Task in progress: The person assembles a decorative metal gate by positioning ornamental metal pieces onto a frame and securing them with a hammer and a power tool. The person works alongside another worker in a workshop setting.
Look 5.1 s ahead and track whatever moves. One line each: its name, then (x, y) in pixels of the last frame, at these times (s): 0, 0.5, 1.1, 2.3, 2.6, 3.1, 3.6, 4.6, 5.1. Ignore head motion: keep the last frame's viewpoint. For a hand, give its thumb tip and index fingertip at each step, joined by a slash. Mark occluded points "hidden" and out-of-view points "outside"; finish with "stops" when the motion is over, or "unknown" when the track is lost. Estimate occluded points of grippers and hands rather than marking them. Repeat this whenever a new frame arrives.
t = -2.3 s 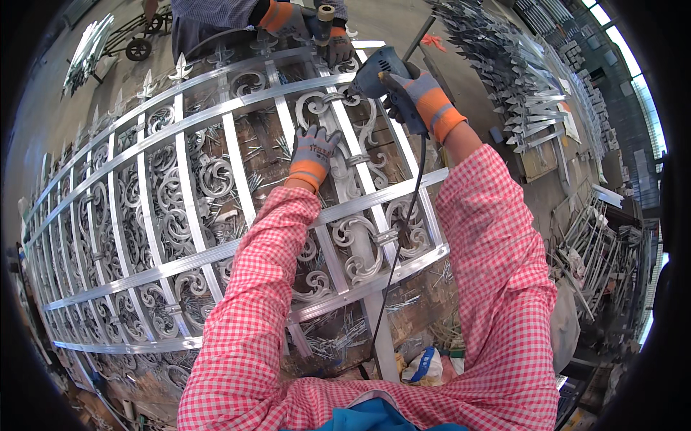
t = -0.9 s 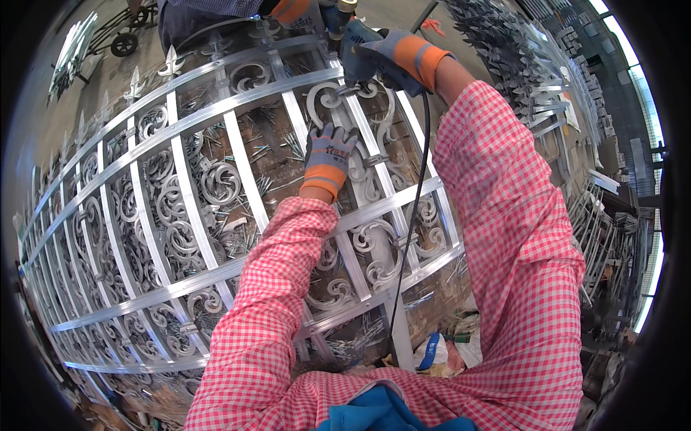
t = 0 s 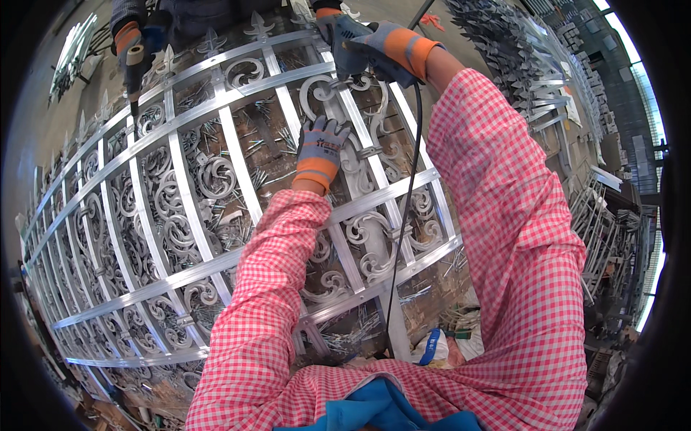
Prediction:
blue-gray corded electric drill: (354, 45) (357, 48) (351, 47) (431, 81) (429, 136) (422, 135) (410, 132) stops
left hand: (336, 141)/(345, 128) (336, 141)/(345, 128) (334, 141)/(343, 129) (336, 145)/(339, 122) (347, 152)/(339, 125) stops
right hand: (344, 44)/(362, 52) (346, 46)/(362, 51) (345, 49)/(361, 48) (435, 84)/(432, 76) (438, 146)/(436, 130) (427, 145)/(428, 129) (412, 144)/(417, 119) (416, 144)/(419, 119) (412, 145)/(416, 127)

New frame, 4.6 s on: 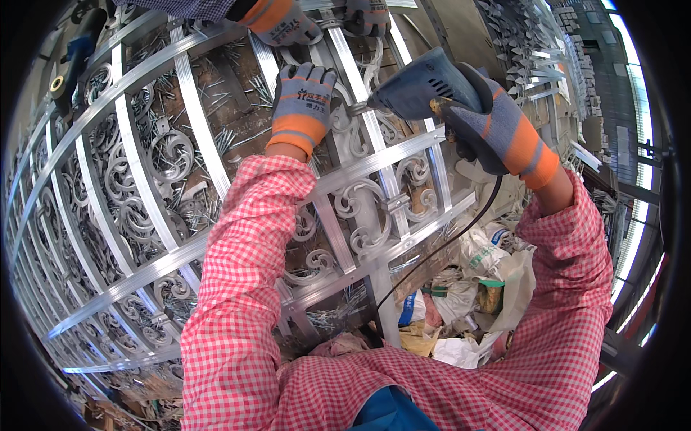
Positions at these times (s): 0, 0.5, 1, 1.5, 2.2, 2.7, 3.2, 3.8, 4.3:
blue-gray corded electric drill: (428, 91) (427, 92) (549, 222) (477, 301) (467, 309) (463, 311) (454, 304) (462, 302) (453, 295)
left hand: (332, 106)/(329, 74) (331, 105)/(327, 72) (330, 102)/(324, 68) (240, 104)/(232, 96) (232, 117)/(232, 105) (229, 127)/(226, 124) (340, 82)/(336, 69) (343, 101)/(342, 81) (218, 90)/(211, 91)
right hand: (440, 110)/(438, 76) (430, 109)/(430, 85) (554, 274)/(540, 228) (479, 338)/(464, 306) (464, 343)/(454, 317) (462, 343)/(454, 314) (453, 334)/(449, 310) (461, 329)/(451, 308) (454, 324)/(444, 305)

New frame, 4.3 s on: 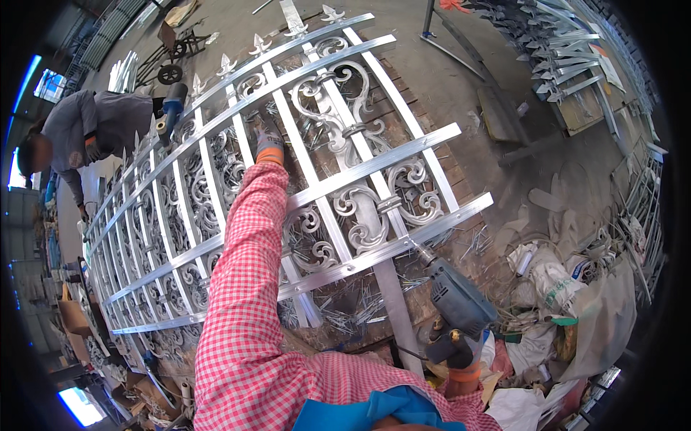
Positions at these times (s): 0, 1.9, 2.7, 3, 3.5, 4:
blue-gray corded electric drill: (459, 302) (450, 295) (452, 295) (449, 291) (447, 294) (432, 287)
left hand: (275, 137)/(271, 138) (318, 65)/(315, 57) (312, 96)/(305, 91) (318, 124)/(306, 107) (316, 121)/(314, 110) (247, 182)/(235, 172)
right hand: (455, 335)/(450, 315) (440, 325)/(440, 305) (443, 330)/(443, 304) (449, 328)/(441, 300) (449, 329)/(438, 304) (433, 325)/(430, 300)

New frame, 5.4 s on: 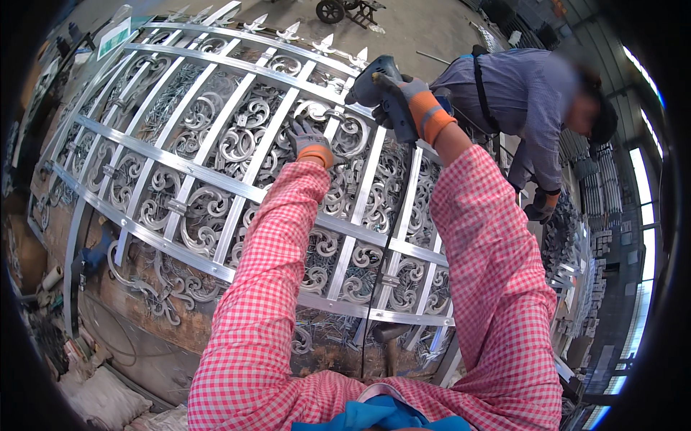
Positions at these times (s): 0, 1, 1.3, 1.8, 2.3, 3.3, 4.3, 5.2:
blue-gray corded electric drill: (380, 86) (358, 89) (351, 85) (355, 83) (352, 89) (354, 105) (399, 94) (349, 155)
right hand: (376, 74)/(378, 89) (352, 74)/(363, 93) (342, 72)/(356, 91) (344, 72)/(354, 87) (344, 74)/(347, 81) (351, 90)/(348, 90) (401, 87)/(401, 97) (346, 153)/(354, 156)

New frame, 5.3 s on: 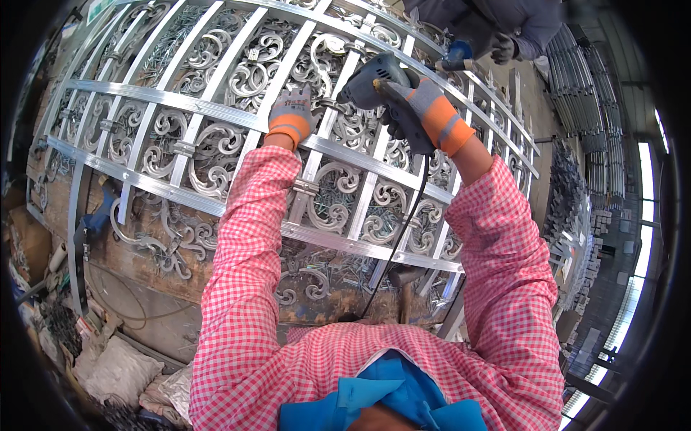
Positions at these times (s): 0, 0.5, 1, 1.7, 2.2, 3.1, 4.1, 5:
blue-gray corded electric drill: (379, 84) (362, 77) (365, 77) (366, 77) (366, 76) (515, 138) (444, 332) (433, 332)
left hand: (319, 114)/(305, 84) (318, 113)/(304, 91) (319, 114)/(307, 91) (319, 116)/(307, 90) (318, 113)/(305, 89) (317, 115)/(300, 87) (334, 256)/(331, 245) (313, 89)/(308, 84)
right hand: (377, 79)/(382, 87) (356, 74)/(375, 84) (358, 76)/(377, 85) (359, 85)/(374, 88) (357, 78)/(372, 91) (540, 157)/(519, 144) (436, 358)/(448, 330) (423, 355)/(442, 327)

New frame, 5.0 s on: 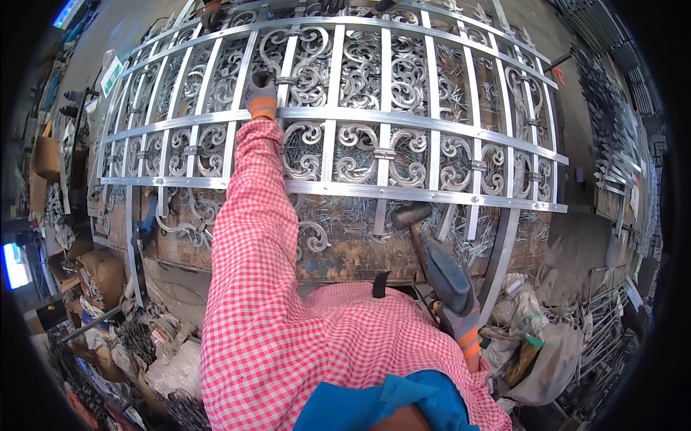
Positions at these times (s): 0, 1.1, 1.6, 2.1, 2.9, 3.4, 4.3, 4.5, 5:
blue-gray corded electric drill: (447, 277) (433, 276) (429, 279) (416, 269) (406, 266) (400, 259) (408, 240) (401, 168) (327, 51)
left hand: (273, 78)/(268, 76) (355, 215)/(348, 203) (362, 205)/(350, 196) (308, 175)/(304, 164) (265, 76)/(264, 71) (265, 75)/(264, 69) (296, 140)/(293, 123) (267, 103)/(260, 90) (282, 96)/(282, 78)
right hand: (435, 307)/(460, 272) (422, 305)/(446, 269) (420, 310)/(446, 271) (406, 302)/(433, 259) (393, 302)/(425, 258) (389, 296)/(420, 251) (397, 277)/(426, 231) (421, 229)/(442, 157) (323, 80)/(349, 40)

